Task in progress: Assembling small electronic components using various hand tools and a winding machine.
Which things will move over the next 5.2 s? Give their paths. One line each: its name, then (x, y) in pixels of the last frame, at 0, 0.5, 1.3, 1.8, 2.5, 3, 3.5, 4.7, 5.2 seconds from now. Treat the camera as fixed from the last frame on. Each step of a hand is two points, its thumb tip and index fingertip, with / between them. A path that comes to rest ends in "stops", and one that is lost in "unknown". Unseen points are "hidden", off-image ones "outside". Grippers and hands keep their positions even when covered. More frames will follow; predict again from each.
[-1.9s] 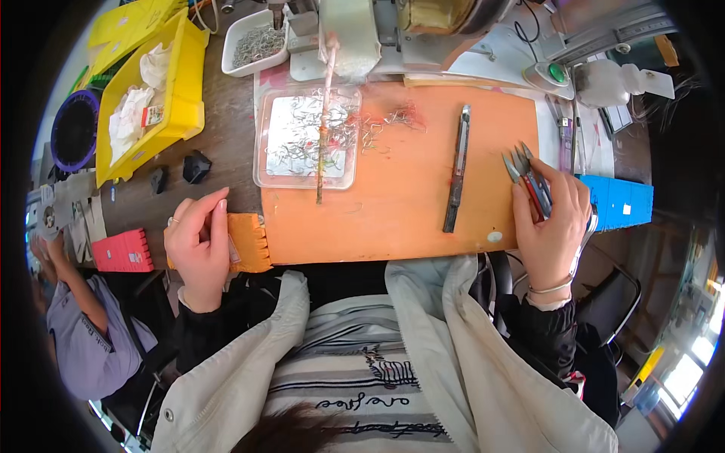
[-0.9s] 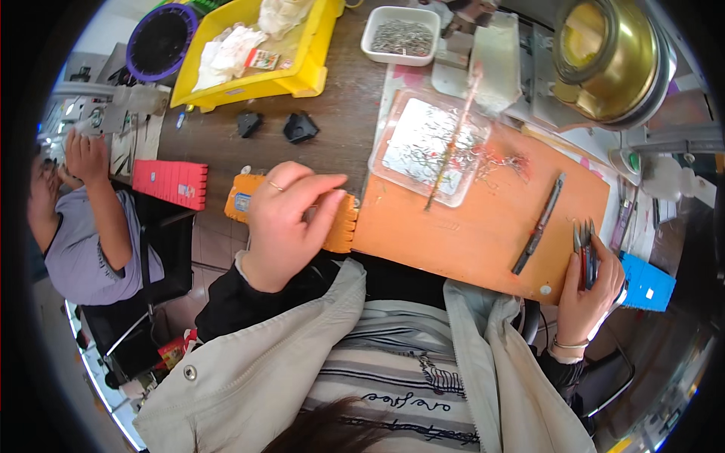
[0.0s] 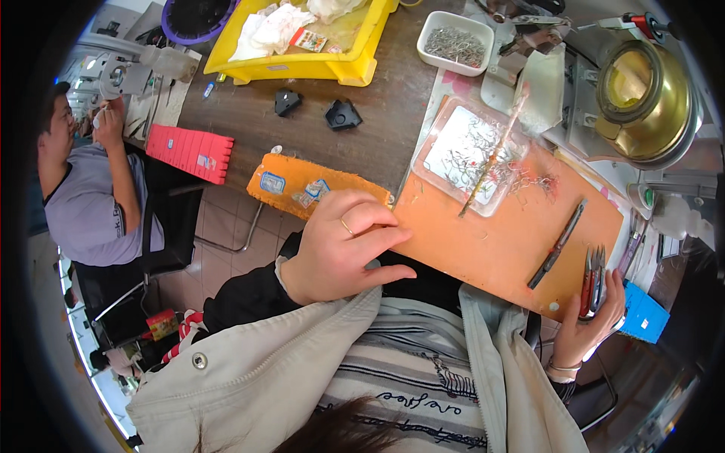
clear fishing line strand: hidden hidden hidden hidden (611, 315) (550, 290) (546, 268) (519, 97) (517, 93)
left hand: (401, 274)/(405, 236) (379, 259)/(383, 230) (382, 253)/(385, 225) (370, 227)/(371, 198) (462, 279)/(488, 267) (477, 284)/(494, 267) (478, 311)/(495, 288) (546, 53)/(583, 14) (551, 53)/(587, 26)
right hand: (579, 293)/(609, 273) (534, 311)/(564, 293) (664, 271)/(664, 270) (639, 255)/(645, 259) (620, 310)/(621, 307) (556, 284)/(561, 279) (554, 268)/(556, 256) (519, 103)/(503, 89) (515, 93)/(504, 85)

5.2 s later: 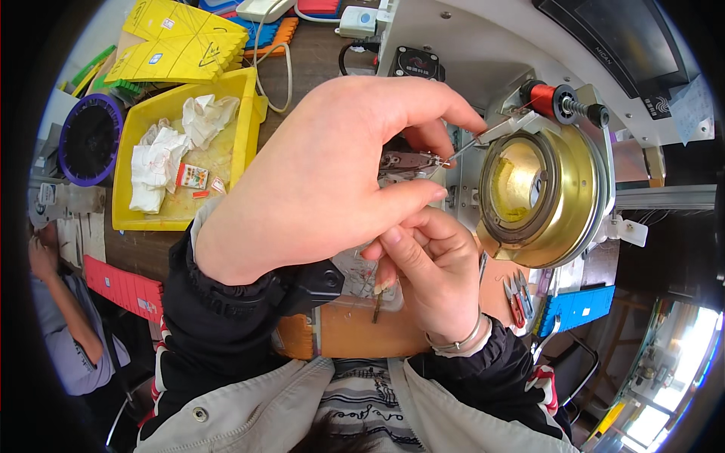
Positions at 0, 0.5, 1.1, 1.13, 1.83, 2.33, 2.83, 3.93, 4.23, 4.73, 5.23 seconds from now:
clear fishing line strand: (387, 230) (391, 226) (405, 218) (406, 216) (405, 200) (396, 225) (406, 204) (332, 270) (327, 303) (398, 357) hidden
left hand: (417, 186)/(466, 129) (420, 184)/(468, 128) (425, 165)/(465, 124) (424, 165)/(463, 124) (520, 109)/(531, 89) (470, 108)/(507, 100) (471, 118)/(519, 108) (431, 121)/(490, 81) (293, 140)/(322, 70) (429, 215)/(415, 180) (385, 177)/(382, 186)
right hand: (385, 234)/(374, 222) (387, 231)/(375, 216) (412, 221)/(389, 214) (410, 223)/(388, 215) (408, 207)/(387, 194) (403, 227)/(380, 214) (419, 211)/(393, 197) (347, 273)/(337, 270) (336, 307)/(330, 307) (406, 358)/(402, 357) (519, 264)/(515, 257)

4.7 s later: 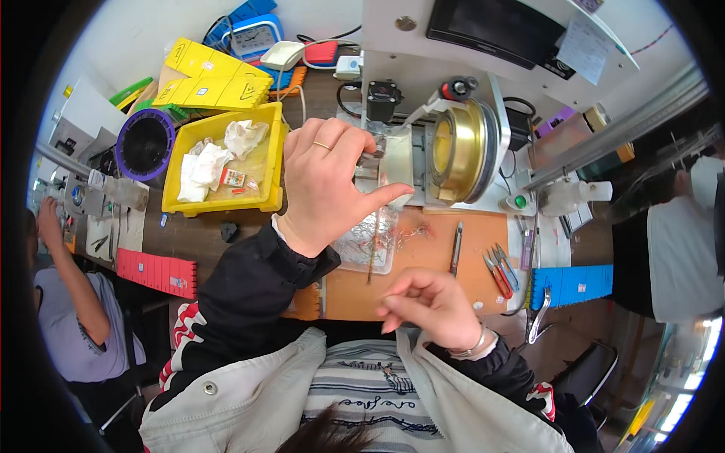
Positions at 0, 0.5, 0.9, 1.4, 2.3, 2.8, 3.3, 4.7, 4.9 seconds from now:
clear fishing line strand: (383, 299) hidden hidden hidden (375, 210) (400, 294) hidden hidden hidden
left hand: (392, 180)/(373, 150) (360, 155)/(355, 157) (360, 196)/(349, 192) (380, 162)/(366, 160) (358, 269)/(355, 250) (381, 232)/(398, 224) (362, 339)/(385, 330) (639, 357)/(617, 363) (673, 360)/(641, 365)
right hand: (390, 300)/(387, 300) (493, 237)/(490, 233) (495, 191)/(499, 181) (486, 224)/(492, 209) (392, 205)/(375, 206) (408, 294)/(404, 296) (421, 321)/(420, 305) (307, 393)/(303, 327) (310, 390)/(315, 331)

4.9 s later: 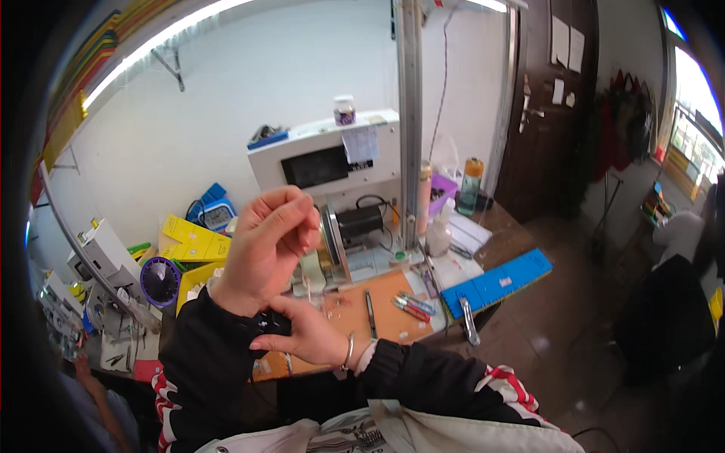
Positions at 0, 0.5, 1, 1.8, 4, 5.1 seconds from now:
clear fishing line strand: hidden (445, 305) (491, 300) (492, 293) hidden hidden
left hand: (303, 203)/(309, 218) (426, 299)/(429, 290) (466, 299)/(478, 293) (467, 298)/(477, 293) (519, 311)/(526, 254) (341, 299)/(359, 310)
right hand: (252, 348)/(253, 315) (456, 313)/(452, 299) (504, 304)/(506, 302) (502, 295)/(506, 295) (600, 271)/(600, 254) outside

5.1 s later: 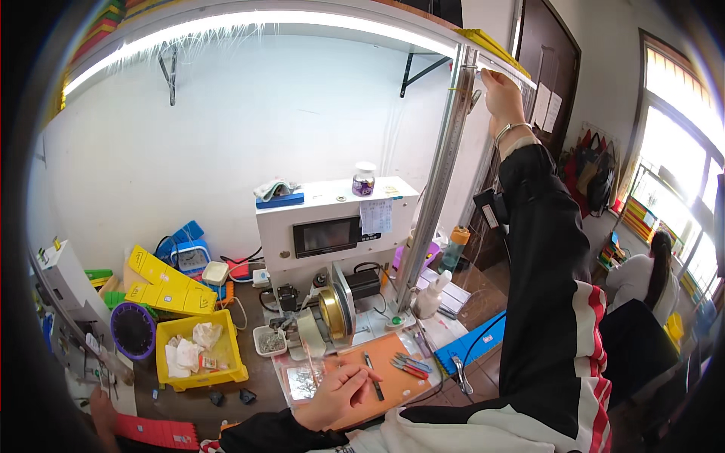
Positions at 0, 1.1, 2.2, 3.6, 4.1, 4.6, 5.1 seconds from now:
left hand: (365, 373)/(380, 382) (387, 366)/(414, 362) (429, 354)/(433, 355) (392, 358)/(404, 370) (366, 349)/(375, 349) (316, 349)/(319, 352) (314, 323)/(314, 304)
right hand: (479, 68)/(475, 71) (444, 288)/(430, 279) (445, 291)/(435, 284) (421, 296)/(420, 299) (413, 294)/(414, 298) (404, 298)/(403, 300) (350, 308)/(344, 311)

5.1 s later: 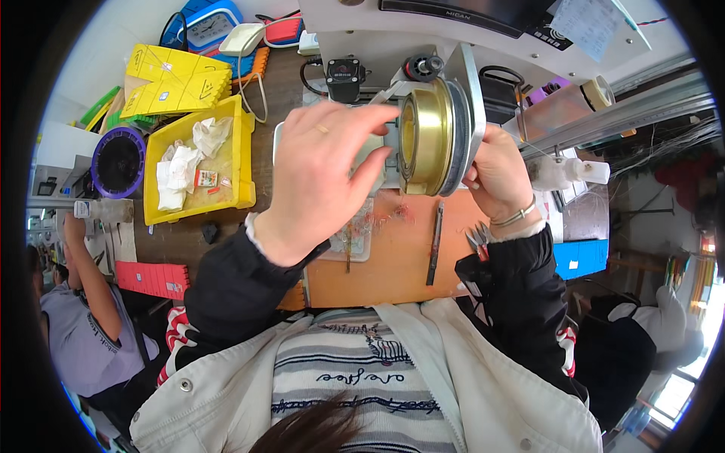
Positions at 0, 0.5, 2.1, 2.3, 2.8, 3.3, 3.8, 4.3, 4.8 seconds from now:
clear fishing line strand: hidden hidden (350, 169) (350, 128) (360, 134) (361, 132) (373, 112) (339, 95) (356, 133)
left hand: (377, 150)/(390, 116) (395, 131)/(430, 82) (264, 158)/(286, 138) (262, 126)/(280, 105) (329, 112)/(357, 106) (347, 124)/(366, 111) (366, 111)/(366, 103) (323, 97)/(331, 86) (353, 113)/(359, 99)
right hand: (455, 137)/(441, 136) (439, 135)/(427, 127) (337, 192)/(340, 169) (346, 137)/(345, 115) (361, 141)/(352, 128) (369, 127)/(363, 123) (374, 150)/(368, 139) (363, 160)/(350, 143) (351, 139)/(347, 126)

